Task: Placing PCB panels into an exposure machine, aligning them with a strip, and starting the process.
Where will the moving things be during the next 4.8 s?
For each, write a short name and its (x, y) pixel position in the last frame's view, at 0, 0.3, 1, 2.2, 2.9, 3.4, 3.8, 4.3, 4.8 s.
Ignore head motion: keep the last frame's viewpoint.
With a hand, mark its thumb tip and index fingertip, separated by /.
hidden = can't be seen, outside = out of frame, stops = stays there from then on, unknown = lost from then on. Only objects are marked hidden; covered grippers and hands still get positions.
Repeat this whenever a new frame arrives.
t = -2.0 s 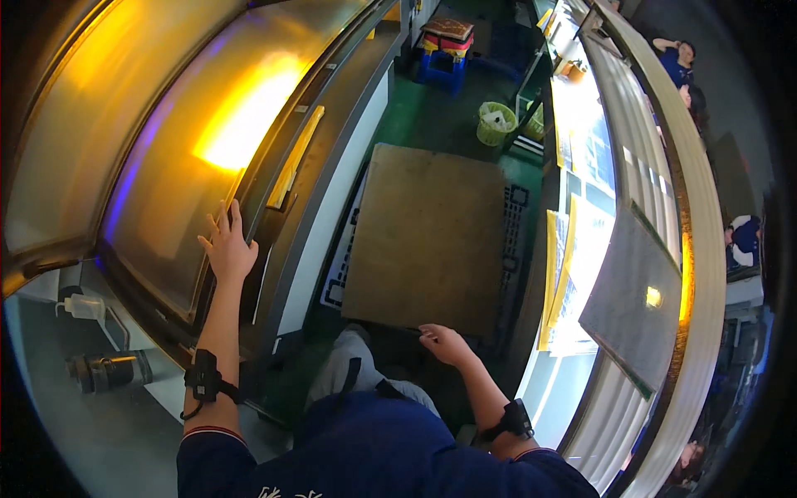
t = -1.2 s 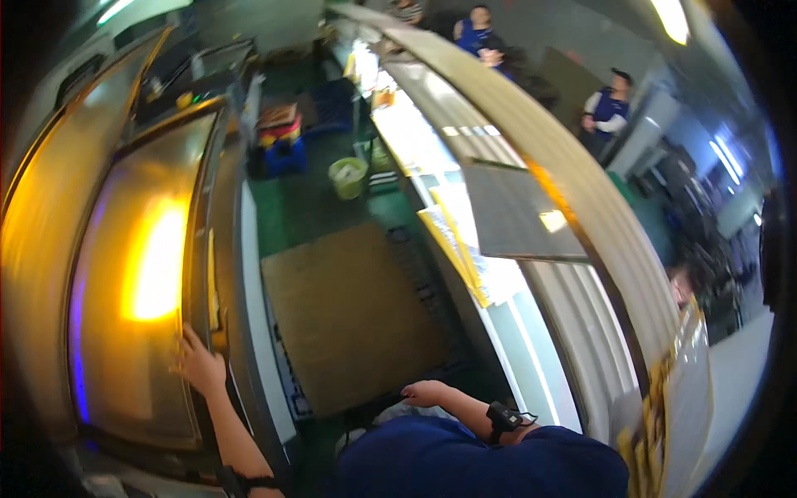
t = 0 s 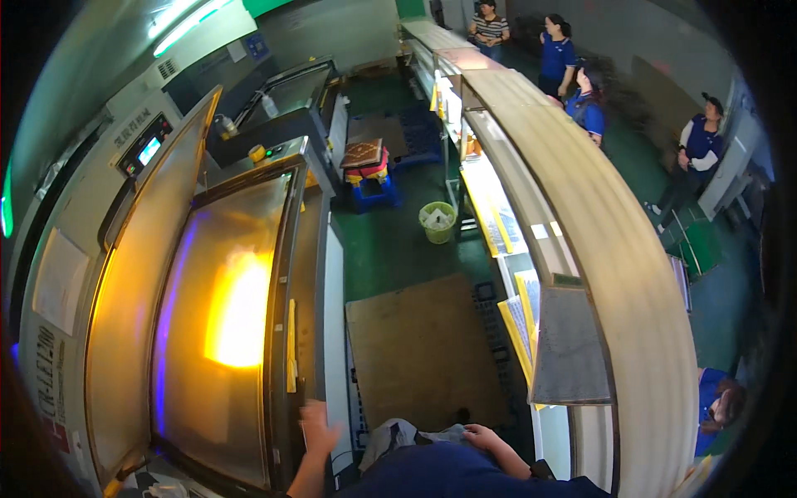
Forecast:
pale finely patterned PCB panel: hidden hidden hidden hidden hidden hidden (657, 389) (648, 350) (343, 256)
left hand: (342, 428)/(324, 408) (389, 418)/(393, 421) (394, 356)/(395, 356) (355, 385)/(363, 386) (338, 390)/(345, 391) (340, 440)/(349, 428) (312, 415)/(308, 404) (418, 344)/(421, 332) (339, 321)/(336, 309)
right hand: (460, 435)/(466, 429) (451, 420)/(453, 421) (392, 367)/(395, 366) (343, 378)/(350, 377) (345, 376)/(350, 373) (358, 401)/(353, 388) (418, 396)/(415, 373) (570, 353)/(579, 324) (417, 318)/(423, 279)

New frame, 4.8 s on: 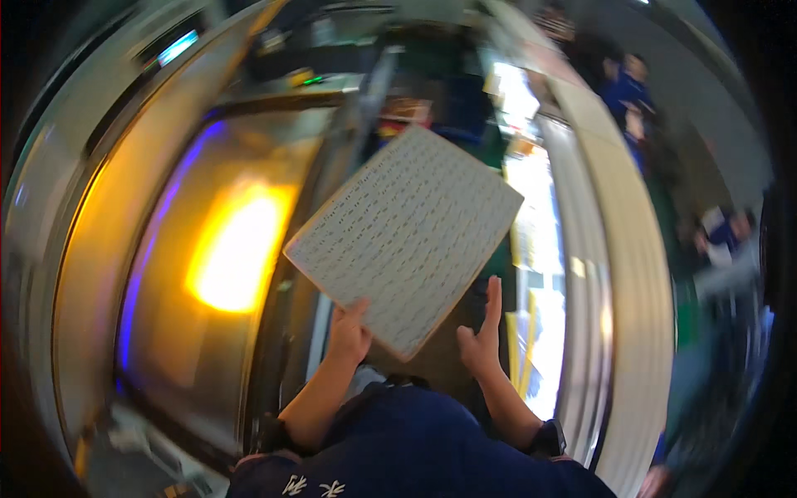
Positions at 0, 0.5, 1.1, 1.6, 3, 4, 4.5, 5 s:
pale finely patterned PCB panel: (405, 239) (193, 300) (169, 318) stops
yellow squeegee strip: hidden hidden hidden hidden hidden (312, 195) (196, 327) (126, 300)
first exposure frame lid with black handle: (118, 199) (118, 199) (90, 234) (208, 267) stops
left hand: (365, 303)/(361, 286) (257, 330)/(255, 324) (223, 332)/(204, 328) (307, 303)/(307, 286) (254, 314)/(229, 309) (265, 292)/(232, 282) (228, 394)/(208, 371) (139, 345)/(130, 327)
right hand: (456, 324)/(473, 284) (247, 282)/(249, 281) (139, 122)/(133, 100) (329, 265)/(329, 251) (330, 261)/(325, 257) (395, 178)/(379, 176) (241, 298)/(221, 301) (160, 275)/(143, 277)

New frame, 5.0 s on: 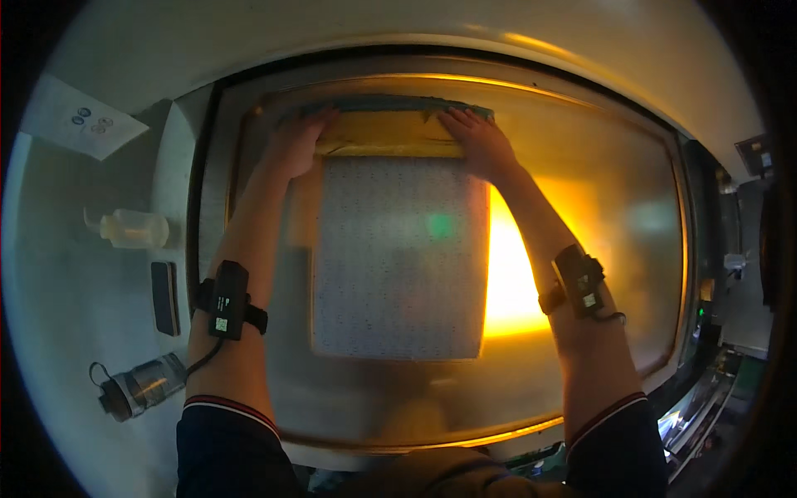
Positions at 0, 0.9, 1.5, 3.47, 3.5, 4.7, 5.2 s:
yellow squeegee strip: (389, 127) (450, 100) (451, 413) (435, 113) (437, 112) (500, 359) (504, 359)
left hand: (309, 153)/(332, 120) (371, 108)/(382, 88) (380, 436)/(396, 409) (355, 126)/(371, 104) (356, 126)/(372, 105) (398, 469)/(380, 451) (362, 456)/(356, 442)
right hand: (460, 159)/(442, 119) (517, 122)/(496, 93) (514, 424)/(506, 410) (506, 137)/(482, 107) (507, 137)/(483, 107) (547, 361)/(539, 348) (496, 344)/(509, 325)

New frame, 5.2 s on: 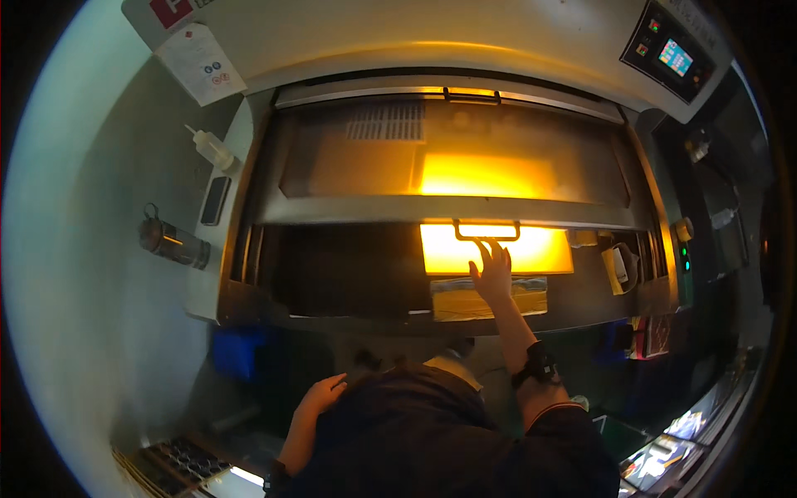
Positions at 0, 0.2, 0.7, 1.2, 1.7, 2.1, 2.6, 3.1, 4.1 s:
PCB panel with dark stripes: (385, 122) (385, 122) (385, 122) (402, 160) (421, 202) (436, 238) (499, 402) outside outside
second exposure frame lid with black handle: (448, 159) (439, 172) (389, 219) (291, 201) (488, 106) (621, 109) (557, 141) (694, 202) (694, 202)
left hand: (345, 384)/(342, 375) (311, 382)/(310, 370) (296, 338)/(295, 309) (171, 292)/(193, 233) (103, 235)/(145, 191) (130, 218)/(144, 168) (274, 207)/(300, 167) (378, 388)/(373, 384) outside
right hand: (472, 267)/(479, 244) (458, 284)/(476, 273) (489, 345)/(510, 338) (399, 295)/(405, 278) (472, 271)/(495, 259) (467, 268)/(486, 270) (475, 431)/(470, 427) outside outside

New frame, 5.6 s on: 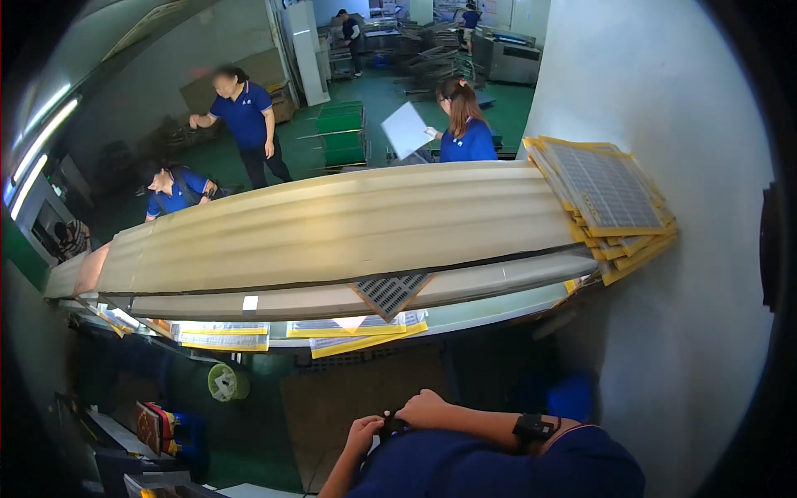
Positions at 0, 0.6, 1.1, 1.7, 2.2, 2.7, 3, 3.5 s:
left hand: (380, 423)/(385, 425) (392, 440)/(391, 433) (371, 454)/(367, 452) (328, 459)/(330, 453) (339, 479)/(333, 470) outside (363, 495)/(363, 495) outside
right hand: (408, 424)/(403, 421) (417, 435)/(408, 434) (434, 428)/(406, 434) (333, 447)/(337, 441) (333, 464)/(330, 461) (388, 460)/(396, 458) (390, 479)/(392, 479) (386, 496)/outside

